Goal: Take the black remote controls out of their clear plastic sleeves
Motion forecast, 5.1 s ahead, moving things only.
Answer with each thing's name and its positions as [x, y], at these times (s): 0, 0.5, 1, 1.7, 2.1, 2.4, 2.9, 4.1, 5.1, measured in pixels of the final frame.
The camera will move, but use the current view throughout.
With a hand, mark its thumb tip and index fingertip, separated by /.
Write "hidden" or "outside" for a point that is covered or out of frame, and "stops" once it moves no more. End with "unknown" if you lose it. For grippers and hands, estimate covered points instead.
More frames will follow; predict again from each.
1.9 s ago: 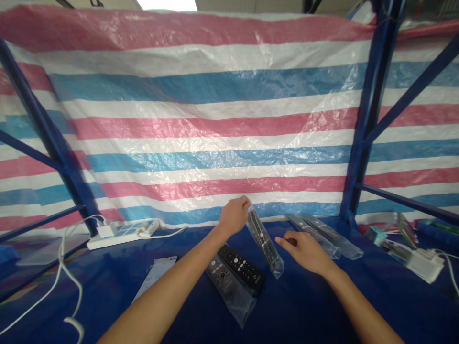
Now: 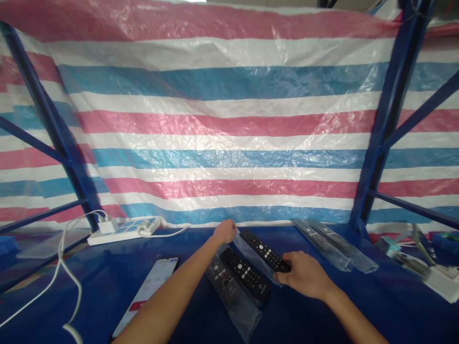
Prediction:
black remote control: [265, 252] [265, 264] stops
clear plastic sleeve: [252, 255] [245, 247] [243, 244] [261, 259] stops
black remote control: [320, 243] [320, 243] [317, 239] [288, 254] [290, 256] [293, 258] [294, 256] [299, 249] [283, 249]
clear plastic sleeve: [323, 246] [323, 246] [318, 240] [290, 255] [295, 261] [297, 261] [298, 257] [302, 217] [271, 250]
left hand: [234, 230]/[236, 234] [229, 223]/[230, 227] [231, 223]/[233, 228] [253, 231]/[254, 232] [262, 232]/[264, 238] [267, 231]/[265, 235] [265, 229]/[265, 234] [280, 171]/[281, 180] [249, 227]/[251, 228]
right hand: [278, 273]/[285, 276] [283, 251]/[294, 260] [325, 253]/[323, 259] [299, 275]/[313, 286] [295, 256]/[314, 271] [297, 255]/[314, 272] [300, 252]/[314, 270] [300, 266]/[308, 270] [294, 260]/[305, 262]

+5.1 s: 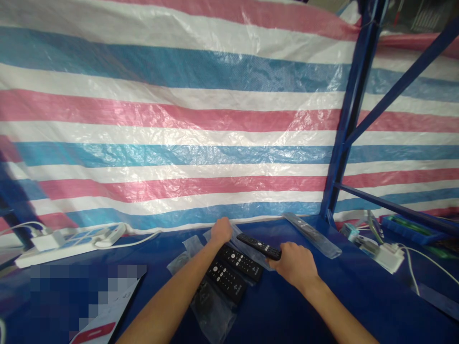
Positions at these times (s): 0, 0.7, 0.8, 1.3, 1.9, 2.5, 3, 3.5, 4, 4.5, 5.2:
clear plastic sleeve: [247, 248] [245, 238] [243, 237] [247, 242] [253, 248] stops
black remote control: [311, 234] [311, 234] [311, 234] [305, 230] [277, 245] [283, 249] [291, 247] [290, 234] [317, 214] [281, 241] [283, 248]
clear plastic sleeve: [313, 236] [313, 236] [313, 236] [305, 230] [280, 248] [287, 251] [292, 247] [290, 223] [273, 204] [261, 232] [266, 241]
clear plastic sleeve: [210, 311] [210, 311] [210, 311] [210, 311] [210, 311] [210, 311] [210, 311] [210, 311] [210, 311] [210, 311] [202, 303]
left hand: [228, 226]/[229, 227] [228, 226]/[231, 228] [227, 226]/[230, 227] [229, 217]/[230, 218] [255, 223]/[254, 225] [257, 223]/[256, 220] [262, 215]/[265, 211] [275, 184]/[275, 186] [241, 183]/[243, 189] [247, 211]/[247, 210] [177, 257]/[177, 261]
right hand: [270, 256]/[280, 256] [268, 253]/[279, 251] [264, 256]/[277, 254] [314, 242]/[315, 247] [294, 265]/[300, 273] [297, 240]/[309, 256] [298, 239]/[307, 253] [296, 265]/[303, 262] [314, 231]/[324, 241] [290, 253]/[297, 254] [245, 276]/[257, 295]

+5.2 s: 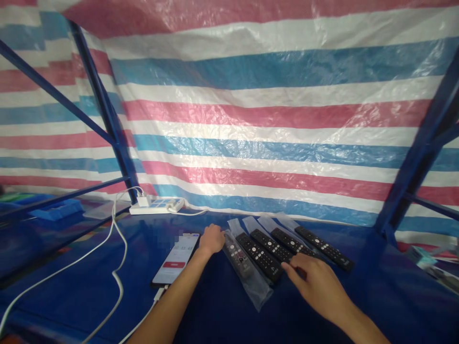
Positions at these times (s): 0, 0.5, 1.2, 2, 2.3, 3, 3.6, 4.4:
black remote control: [237, 256] [237, 257] [255, 277] [268, 291] [296, 273] [230, 259] stops
clear plastic sleeve: [245, 269] [245, 263] [245, 254] [231, 230] [231, 239] [229, 262] [225, 248] [225, 248]
left hand: [222, 231]/[221, 234] [217, 228]/[221, 228] [230, 205]/[230, 209] [216, 187]/[214, 195] [210, 217]/[208, 225] [217, 226]/[217, 223] [218, 262]/[222, 268] [221, 265]/[226, 271]
right hand: [284, 259]/[294, 279] [273, 277]/[280, 296] [268, 286]/[278, 291] [277, 314]/[283, 316] [311, 304]/[319, 310] [242, 273]/[252, 272] [247, 268]/[251, 268] [244, 279]/[249, 267]

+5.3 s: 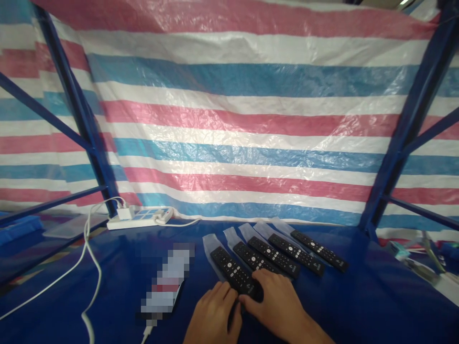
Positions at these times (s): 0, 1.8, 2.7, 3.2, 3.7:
black remote control: [318, 250] [353, 244] [361, 256] [353, 256] [344, 251]
clear plastic sleeve: [300, 239] [299, 233] [290, 228] [288, 228] [302, 227]
left hand: [233, 301]/[238, 306] [318, 246]/[316, 245] [309, 238]/[311, 243] [310, 236]/[312, 240] [320, 238]/[326, 246]
right hand: [244, 294]/[251, 287] [366, 257]/[375, 268] [376, 270]/[382, 276] [363, 270]/[367, 270] [348, 263]/[349, 265]

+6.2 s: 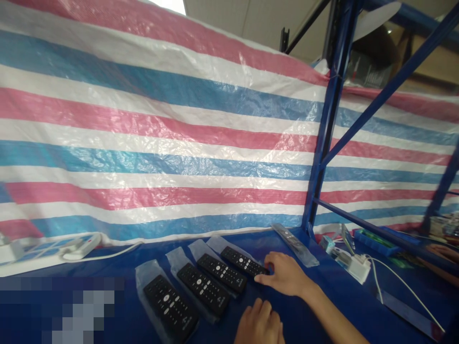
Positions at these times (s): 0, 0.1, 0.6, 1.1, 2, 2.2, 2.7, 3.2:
black remote control: [245, 263] [245, 262] [271, 250] [270, 251] [278, 266] [275, 266] [268, 266] [264, 261]
clear plastic sleeve: [233, 255] [233, 255] [234, 251] [233, 249] [232, 242] [231, 241] [227, 241] hidden
left hand: [271, 318]/[273, 327] [262, 305]/[264, 312] [263, 270]/[256, 267] [260, 267]/[255, 267] [238, 253]/[240, 258] [239, 259]/[243, 258] [239, 258]/[244, 257] unknown
right hand: [257, 276]/[266, 272] [255, 283]/[263, 277] [280, 260]/[285, 263] [276, 264]/[283, 263] [292, 280]/[298, 281] [287, 280]/[296, 282] [279, 281]/[287, 282] [272, 275]/[280, 278]

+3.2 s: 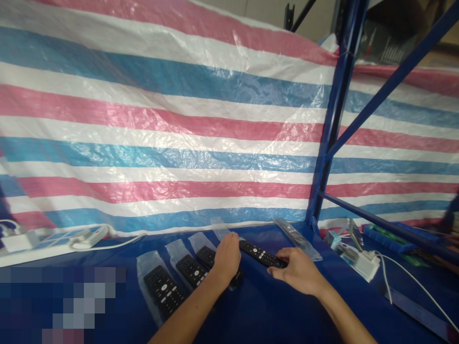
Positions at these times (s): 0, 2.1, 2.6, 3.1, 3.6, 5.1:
black remote control: [209, 257] [209, 257] [209, 257] [208, 262] [244, 253] [248, 267]
clear plastic sleeve: [203, 248] [203, 248] [203, 248] [203, 248] [205, 255] [197, 237]
black remote control: [262, 255] [262, 242] [279, 239] stops
clear plastic sleeve: hidden [260, 241] [280, 242] stops
right hand: [270, 269]/[279, 272] [267, 250]/[274, 254] [245, 259]/[252, 259] [232, 268]/[239, 270] [257, 265]/[265, 265] [267, 283]/[276, 283]

